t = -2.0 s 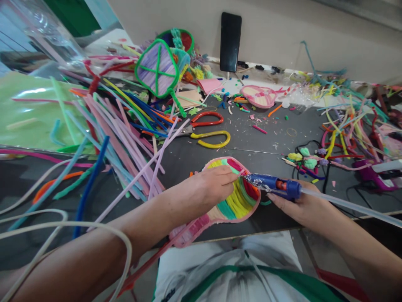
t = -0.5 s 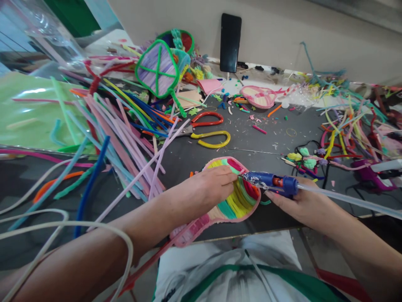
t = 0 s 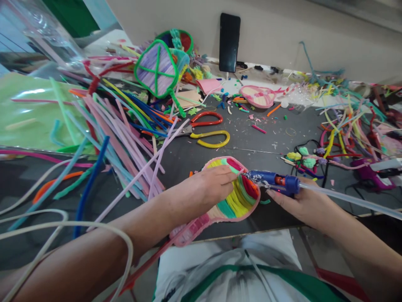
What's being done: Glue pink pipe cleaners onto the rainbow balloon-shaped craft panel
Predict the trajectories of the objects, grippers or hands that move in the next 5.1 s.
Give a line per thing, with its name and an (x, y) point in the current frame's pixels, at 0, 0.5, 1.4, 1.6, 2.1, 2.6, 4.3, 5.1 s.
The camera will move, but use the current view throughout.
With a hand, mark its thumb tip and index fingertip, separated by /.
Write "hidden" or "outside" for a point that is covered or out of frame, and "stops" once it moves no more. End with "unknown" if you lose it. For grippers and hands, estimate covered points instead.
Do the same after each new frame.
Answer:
blue hot glue gun: (276, 183) (274, 185) (288, 178) (290, 182) (298, 193) (278, 197) (272, 193) (275, 185)
pink pipe cleaner: (180, 234) (180, 234) (180, 234) (181, 233) (188, 227) (181, 236) hidden (176, 233)
left hand: (227, 193)/(233, 195) (228, 192)/(233, 194) (228, 194)/(230, 193) (227, 193)/(232, 192) (229, 189)/(239, 190) (229, 191)/(242, 188) unknown
right hand: (270, 190)/(270, 193) (267, 193)/(272, 197) (276, 187)/(282, 197) (280, 191)/(286, 204) (287, 202)/(292, 214) (274, 206)/(271, 208) (266, 201)/(261, 202) (267, 195)/(268, 202)

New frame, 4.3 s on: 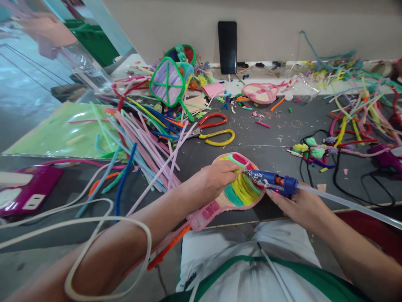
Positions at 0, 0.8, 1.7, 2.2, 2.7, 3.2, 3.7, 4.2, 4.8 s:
blue hot glue gun: (275, 182) (278, 175) (267, 168) (268, 166) (280, 174) (276, 176) (274, 181) (281, 180) (275, 182)
right hand: (270, 189)/(266, 192) (270, 184)/(272, 191) (261, 178)/(271, 185) (261, 178)/(268, 180) (271, 183)/(284, 195) (269, 185)/(279, 197) (268, 188)/(267, 186) (270, 189)/(274, 195) (268, 190)/(265, 188)

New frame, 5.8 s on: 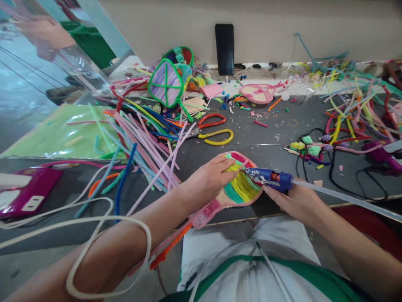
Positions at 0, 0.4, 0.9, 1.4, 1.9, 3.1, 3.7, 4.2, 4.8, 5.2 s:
blue hot glue gun: (271, 179) (272, 178) (276, 179) (299, 174) (299, 176) (296, 176) (282, 183) (272, 189) stops
pink pipe cleaner: (193, 214) (192, 214) (193, 214) (198, 213) (201, 213) (205, 204) (187, 219) stops
left hand: (227, 177)/(239, 175) (233, 179)/(239, 175) (235, 178)/(239, 175) (228, 174)/(236, 170) (202, 177)/(205, 178) (218, 195)/(231, 184) (219, 201)/(229, 188) (230, 207)/(229, 186) (227, 204)/(226, 185) (228, 204)/(226, 186)
right hand: (266, 187)/(263, 188) (266, 186)/(262, 187) (268, 187)/(267, 192) (284, 180)/(275, 187) (285, 182)/(277, 187) (282, 183)/(275, 189) (273, 193)/(271, 199) (263, 198)/(264, 196) stops

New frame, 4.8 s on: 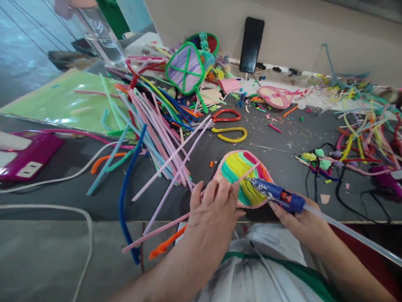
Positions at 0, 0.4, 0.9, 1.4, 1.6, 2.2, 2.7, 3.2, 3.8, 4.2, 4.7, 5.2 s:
blue hot glue gun: (280, 195) (280, 195) (278, 196) (277, 195) (280, 194) (283, 190) (284, 190) (288, 169) (279, 159) (273, 161) (270, 161) (271, 159)
right hand: (273, 203)/(270, 200) (273, 202)/(271, 200) (273, 203)/(270, 202) (272, 203)/(268, 200) (274, 201)/(270, 200) (275, 197)/(272, 202) (275, 199)/(271, 203) (278, 180)/(289, 193) (270, 173)/(304, 192) (270, 175)/(310, 192) (266, 176)/(307, 192) (268, 172)/(306, 188)

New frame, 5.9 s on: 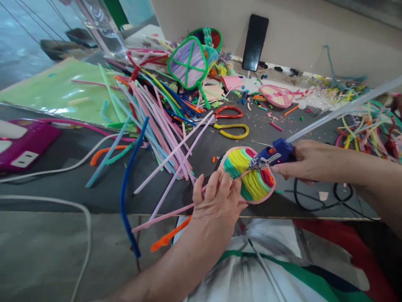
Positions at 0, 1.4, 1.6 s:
right hand: (272, 169)/(300, 179) (275, 163)/(309, 175) (273, 164)/(308, 176)

